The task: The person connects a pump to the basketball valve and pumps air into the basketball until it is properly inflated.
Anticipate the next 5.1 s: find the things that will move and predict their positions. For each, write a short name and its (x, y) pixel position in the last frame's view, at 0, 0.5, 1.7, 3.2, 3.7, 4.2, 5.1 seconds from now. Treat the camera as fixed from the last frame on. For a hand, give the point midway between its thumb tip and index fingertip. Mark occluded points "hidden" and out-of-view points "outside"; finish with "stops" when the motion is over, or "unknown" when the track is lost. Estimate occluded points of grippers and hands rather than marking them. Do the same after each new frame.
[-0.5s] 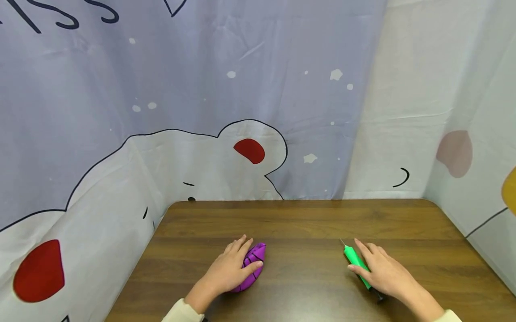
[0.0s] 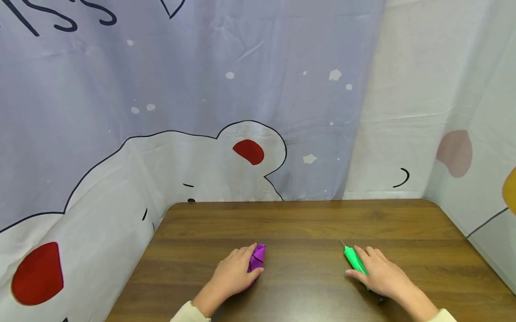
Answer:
purple mini basketball: (256, 259) (259, 257) (262, 269) hidden (256, 218) (261, 214) (254, 226)
green hand pump: (358, 265) (357, 264) (347, 256) (329, 255) (325, 257) (322, 258) (319, 260)
left hand: (257, 254) (256, 257) (261, 258) (273, 256) (274, 257) (273, 257) (274, 262)
right hand: (345, 257) (347, 261) (339, 253) (322, 251) (318, 252) stops

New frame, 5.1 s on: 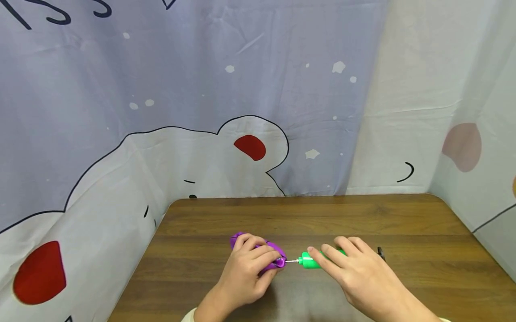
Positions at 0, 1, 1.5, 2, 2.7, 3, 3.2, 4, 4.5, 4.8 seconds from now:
purple mini basketball: (262, 250) (266, 256) (267, 257) (250, 247) (244, 245) (240, 241) (239, 243) (236, 250) (236, 254) (236, 255)
green hand pump: (323, 259) (319, 259) (318, 260) (313, 256) (311, 257) (307, 256) stops
right hand: (322, 253) (313, 252) (310, 254) (312, 247) (308, 250) (305, 248) (301, 251) (298, 256) (301, 255) (305, 256)

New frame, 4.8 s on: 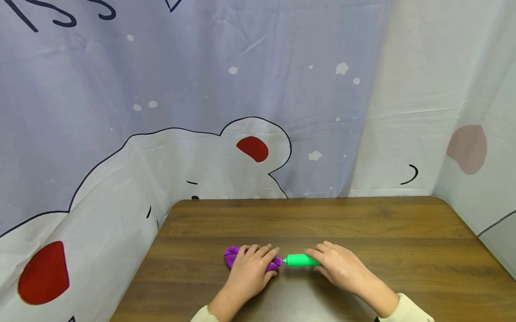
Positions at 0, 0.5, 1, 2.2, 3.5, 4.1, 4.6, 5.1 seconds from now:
green hand pump: (306, 260) (309, 261) (311, 259) (309, 255) (308, 248) (303, 244) stops
left hand: (275, 258) (275, 259) (291, 258) (310, 250) (305, 243) (304, 243) stops
right hand: (307, 259) (312, 260) (312, 258) (329, 248) (359, 229) (347, 230) (325, 236) (355, 228)

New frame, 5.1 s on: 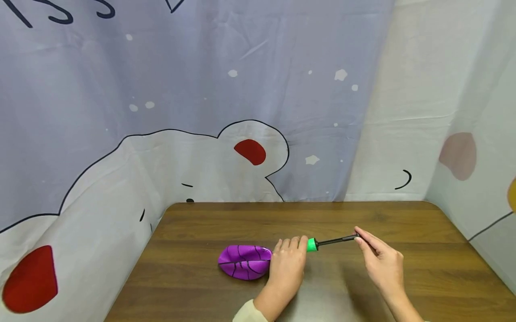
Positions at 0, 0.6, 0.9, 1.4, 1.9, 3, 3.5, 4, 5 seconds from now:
right hand: (352, 231) (327, 240) (323, 243) (355, 232) (332, 237) (354, 232) (321, 241) (350, 233) (327, 242)

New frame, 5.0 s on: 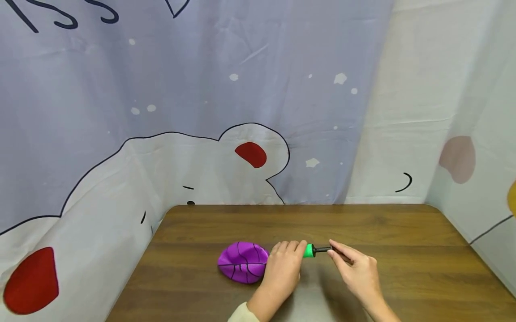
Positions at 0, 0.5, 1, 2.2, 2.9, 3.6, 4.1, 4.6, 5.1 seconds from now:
right hand: (327, 244) (350, 236) (320, 248) (319, 245) (348, 235) (332, 241) (349, 237) (318, 245) (348, 239)

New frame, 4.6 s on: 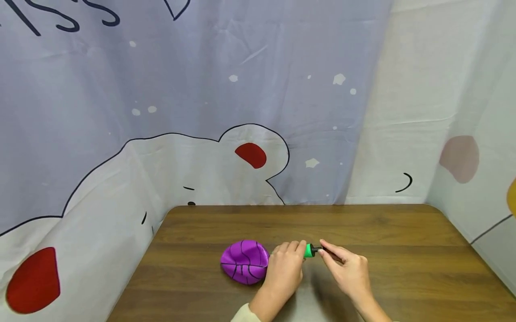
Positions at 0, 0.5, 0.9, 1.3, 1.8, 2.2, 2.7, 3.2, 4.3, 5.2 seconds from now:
right hand: (317, 245) (347, 239) (344, 240) (319, 245) (346, 239) (348, 238) (321, 245) (354, 238) (334, 244) (319, 244)

